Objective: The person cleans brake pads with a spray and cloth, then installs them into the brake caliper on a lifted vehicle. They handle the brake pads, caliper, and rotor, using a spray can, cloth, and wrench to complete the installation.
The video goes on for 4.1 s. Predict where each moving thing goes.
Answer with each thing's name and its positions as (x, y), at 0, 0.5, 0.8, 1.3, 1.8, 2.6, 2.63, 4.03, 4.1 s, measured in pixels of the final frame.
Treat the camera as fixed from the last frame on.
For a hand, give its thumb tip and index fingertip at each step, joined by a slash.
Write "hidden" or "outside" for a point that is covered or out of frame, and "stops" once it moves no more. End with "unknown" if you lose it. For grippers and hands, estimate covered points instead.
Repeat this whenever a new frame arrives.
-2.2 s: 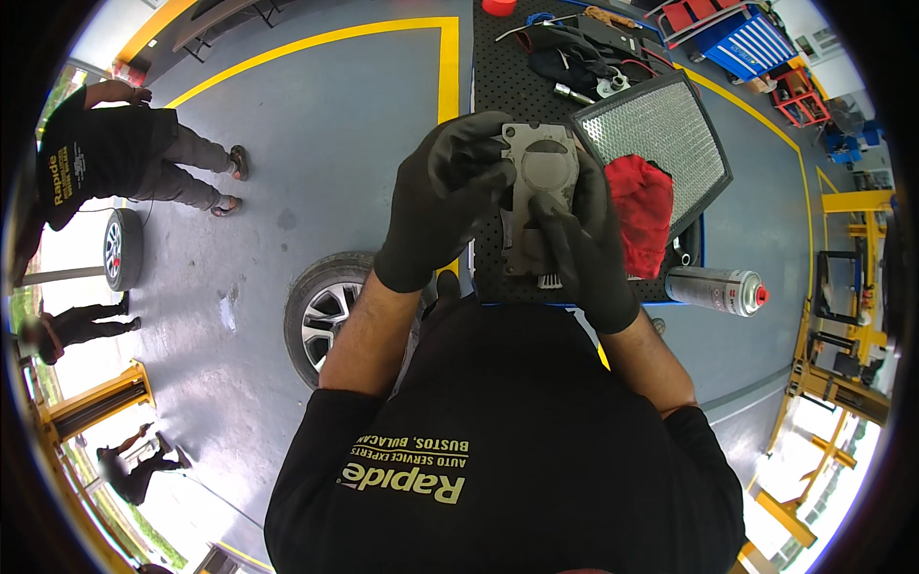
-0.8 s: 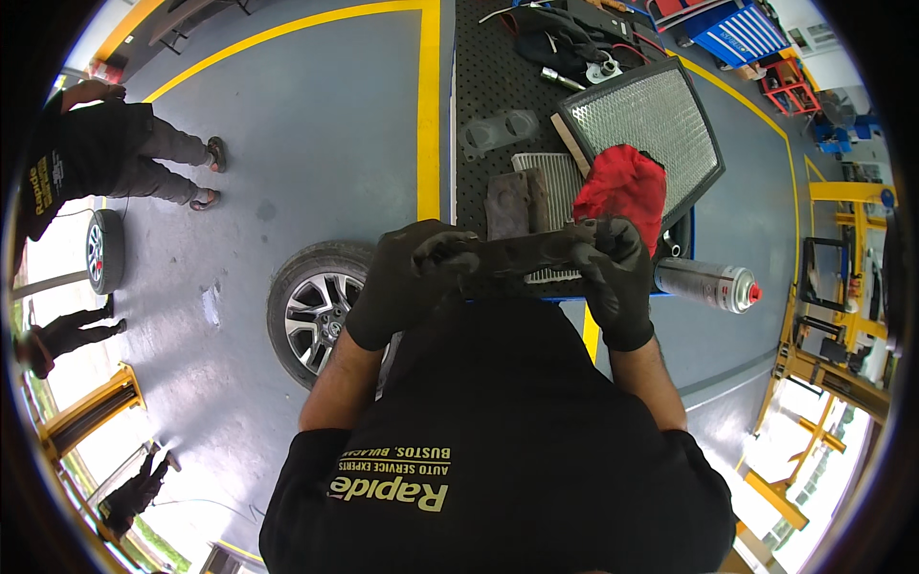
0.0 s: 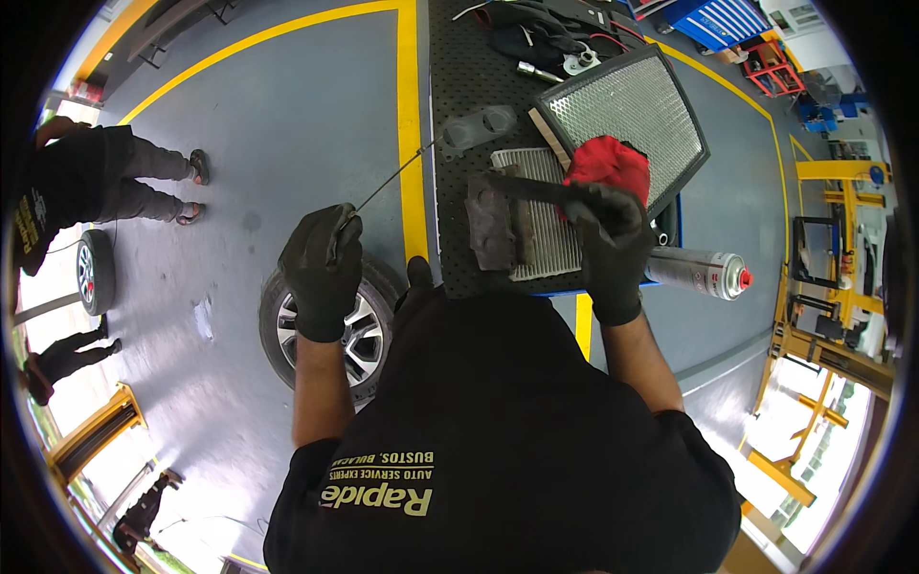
silver slotted brake shim: (391, 179) (384, 180) (402, 181) (436, 185) (393, 175) (366, 167) (367, 166) (357, 181) (357, 183)
dark thin brake shim: (534, 189) (558, 158) (555, 161) (545, 162) (515, 167) (483, 79) (484, 76) hidden hidden
left hand: (353, 220)/(344, 206) (346, 232)/(352, 226) (359, 228)/(352, 214) (373, 228)/(380, 214) (339, 216)/(343, 200) (338, 229)/(326, 213) (336, 228)/(324, 211) (323, 218)/(316, 204) (322, 218)/(315, 204)
right hand: (574, 208)/(587, 192) (592, 201)/(597, 195) (580, 198)/(599, 190) (575, 175)/(587, 160) (567, 165)/(570, 149) (510, 106)/(506, 94) (509, 101)/(505, 88) (486, 131)/(468, 108) (487, 130)/(468, 107)

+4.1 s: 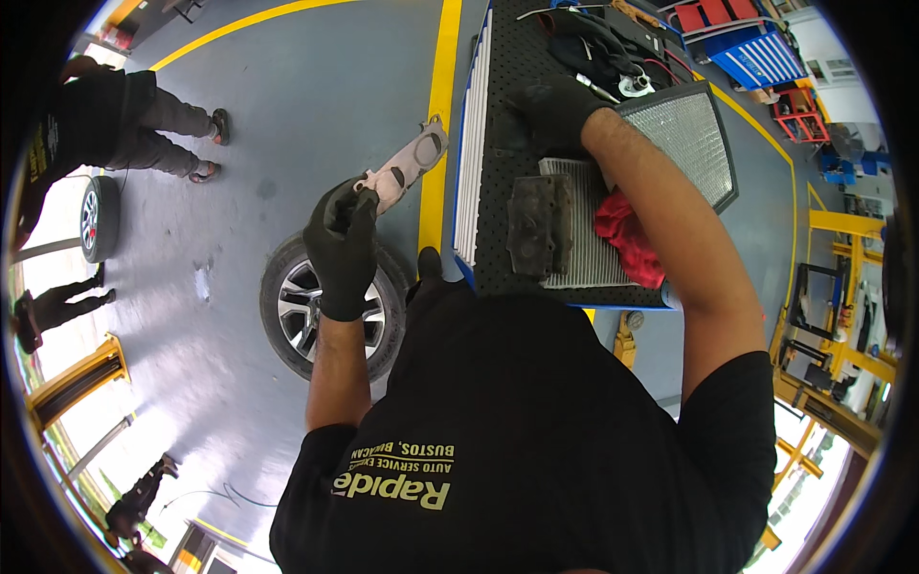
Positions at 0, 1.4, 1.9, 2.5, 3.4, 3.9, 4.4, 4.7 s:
silver slotted brake shim: (406, 165) (535, 197) (535, 250) (503, 248) (601, 294) (605, 293) (599, 289) (584, 275)
dark thin brake shim: (515, 128) hidden hidden (485, 279) hidden hidden hidden hidden
worn brake pad: (530, 225) (530, 225) (530, 225) (530, 225) (535, 221) (539, 223) (510, 258) (558, 309)
left hand: (365, 195)/(358, 180) (467, 211)/(471, 201) (497, 270)/(504, 252) (488, 252)/(492, 238) (528, 199)/(550, 160) (522, 204)/(547, 164) (453, 241)/(453, 229) (497, 298)/(473, 291)
right hand: (536, 135)/(521, 109) (562, 201)/(566, 150) (550, 242)/(551, 183) (517, 263)/(541, 209) (612, 308)/(648, 269) (614, 304)/(647, 265) (610, 298)/(642, 253) (604, 281)/(626, 216)

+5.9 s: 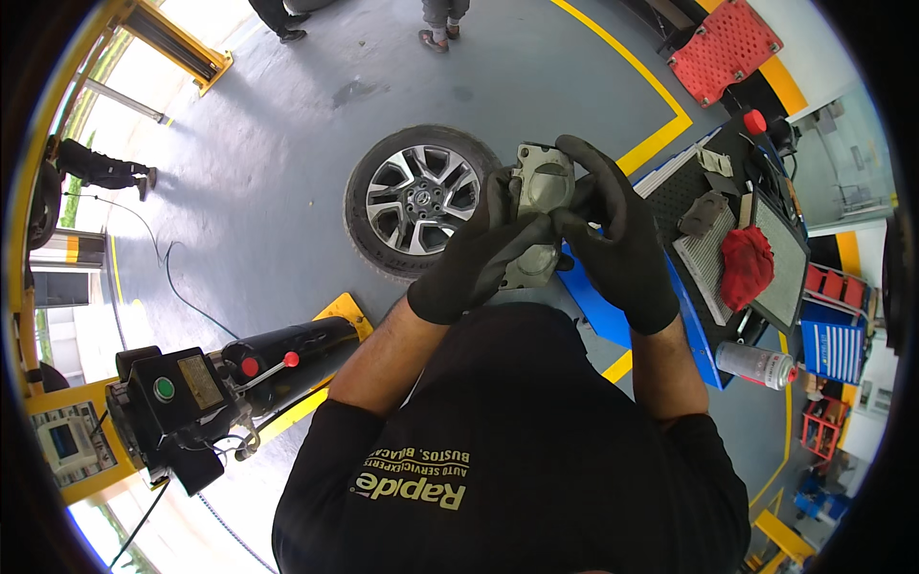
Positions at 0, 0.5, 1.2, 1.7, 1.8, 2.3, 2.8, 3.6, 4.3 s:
silver slotted brake shim: (538, 215) (434, 190) (419, 10) outside outside hidden hidden hidden hidden
worn brake pad: (526, 218) (427, 194) (415, 8) outside outside hidden hidden hidden hidden
left hand: (541, 241)/(548, 191) (437, 194)/(441, 175) (431, 33)/(426, 16) outside outside unknown
right hand: (559, 222)/(565, 145) (448, 222)/(475, 127) (406, 29)/outside outside outside unknown

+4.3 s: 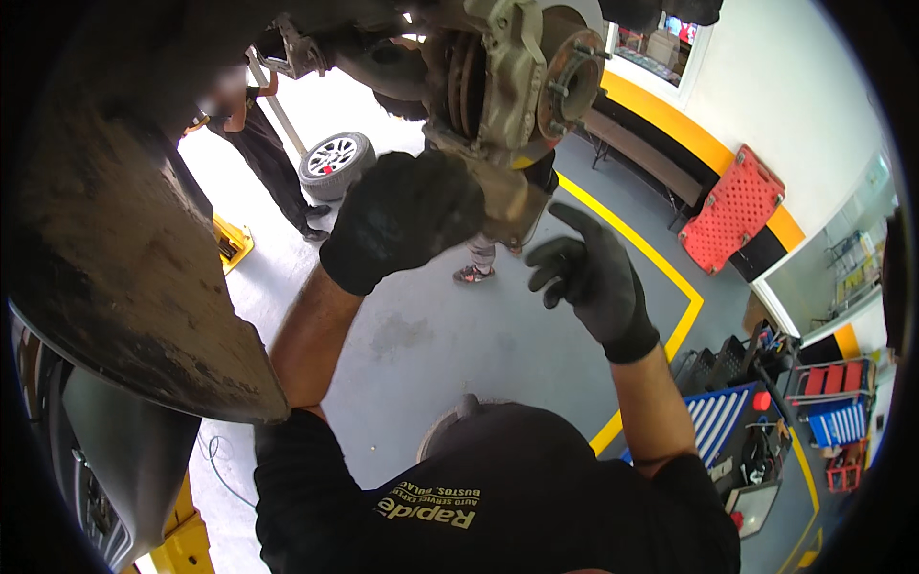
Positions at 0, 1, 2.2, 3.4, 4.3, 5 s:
worn brake pad: (495, 198) (462, 203) (459, 207) (455, 89) (445, 82) (451, 78)
left hand: (463, 213)/(460, 192) (433, 200)/(441, 190) (426, 192)/(432, 192) (447, 67)/(430, 48) (418, 73)/(415, 52) (422, 20)/outside
right hand: (589, 235)/(548, 212) (481, 219)/(480, 194) (504, 199)/(491, 206) (544, 264)/(537, 249) (535, 324)/(530, 313) (544, 340)/(538, 330)

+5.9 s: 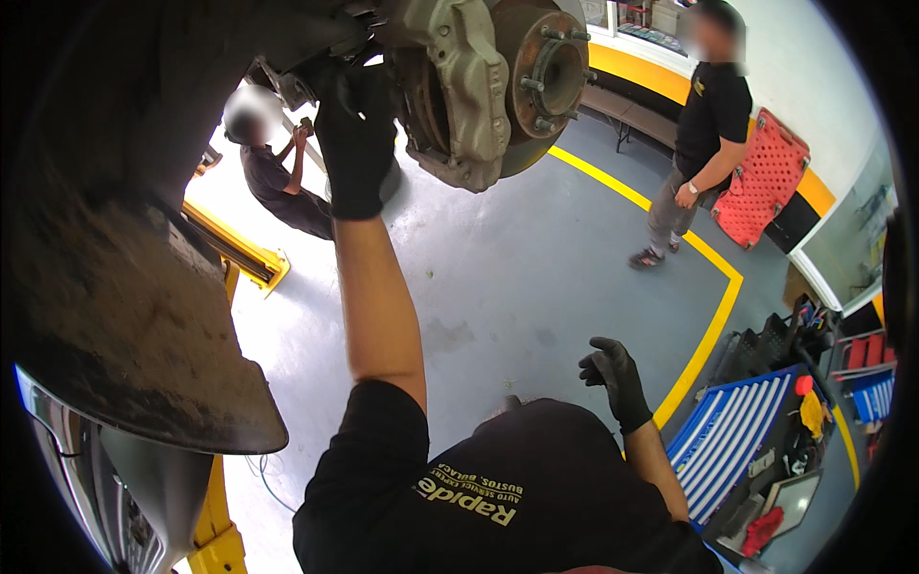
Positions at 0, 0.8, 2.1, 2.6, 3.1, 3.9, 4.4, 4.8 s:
dark thin brake shim: hidden hidden (758, 476) (765, 464) (772, 410) (753, 420) (748, 417) (762, 426)
silver slotted brake shim: hidden hidden (758, 454) (792, 430) (786, 410) (766, 357) (749, 405) (756, 414)
left hand: (377, 82)/(365, 66) (371, 93)/(355, 80) (746, 463)/(738, 462) (776, 436)/(779, 432) (745, 420)/(760, 417) (745, 330)/(748, 311) (732, 380)/(739, 374) (734, 394)/(738, 391)
right hand: (596, 354)/(591, 344) (609, 376)/(609, 370) (750, 480)/(756, 477) (770, 476)/(768, 472) (779, 432)/(776, 421) (773, 440)/(781, 417) (781, 426)/(779, 407) (780, 444)/(778, 422)

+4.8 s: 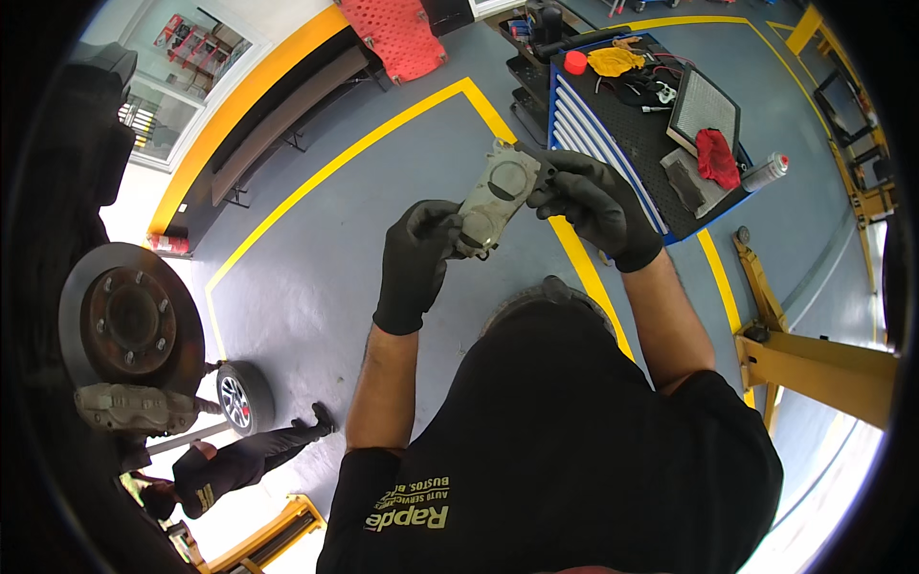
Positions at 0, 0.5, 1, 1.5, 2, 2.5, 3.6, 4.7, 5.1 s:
dark thin brake shim: (517, 194) (512, 139) (459, 145) (465, 155) hidden hidden hidden hidden hidden
silver slotted brake shim: (497, 198) (398, 160) (411, 175) (439, 171) (462, 173) (459, 189) (606, 192) (457, 218) (390, 240)
worn brake pad: (684, 185) (684, 185) (684, 185) (684, 185) (684, 185) (684, 185) (683, 182) (513, 207) (426, 213)
left hand: (452, 226)/(459, 212) (389, 202)/(394, 193) (437, 202)/(439, 192) (445, 221)/(437, 201) (468, 230)/(444, 191) (433, 192)/(406, 138) (593, 175)/(589, 158) (427, 222)/(414, 209) (358, 254)/(348, 244)
right hand: (560, 170)/(532, 161) (562, 159)/(553, 150) (496, 187)/(489, 169) (489, 201)/(475, 173) (496, 202)/(478, 179) (493, 222)/(483, 185) (673, 199)/(687, 182) (523, 194)/(520, 190) (444, 217)/(431, 205)

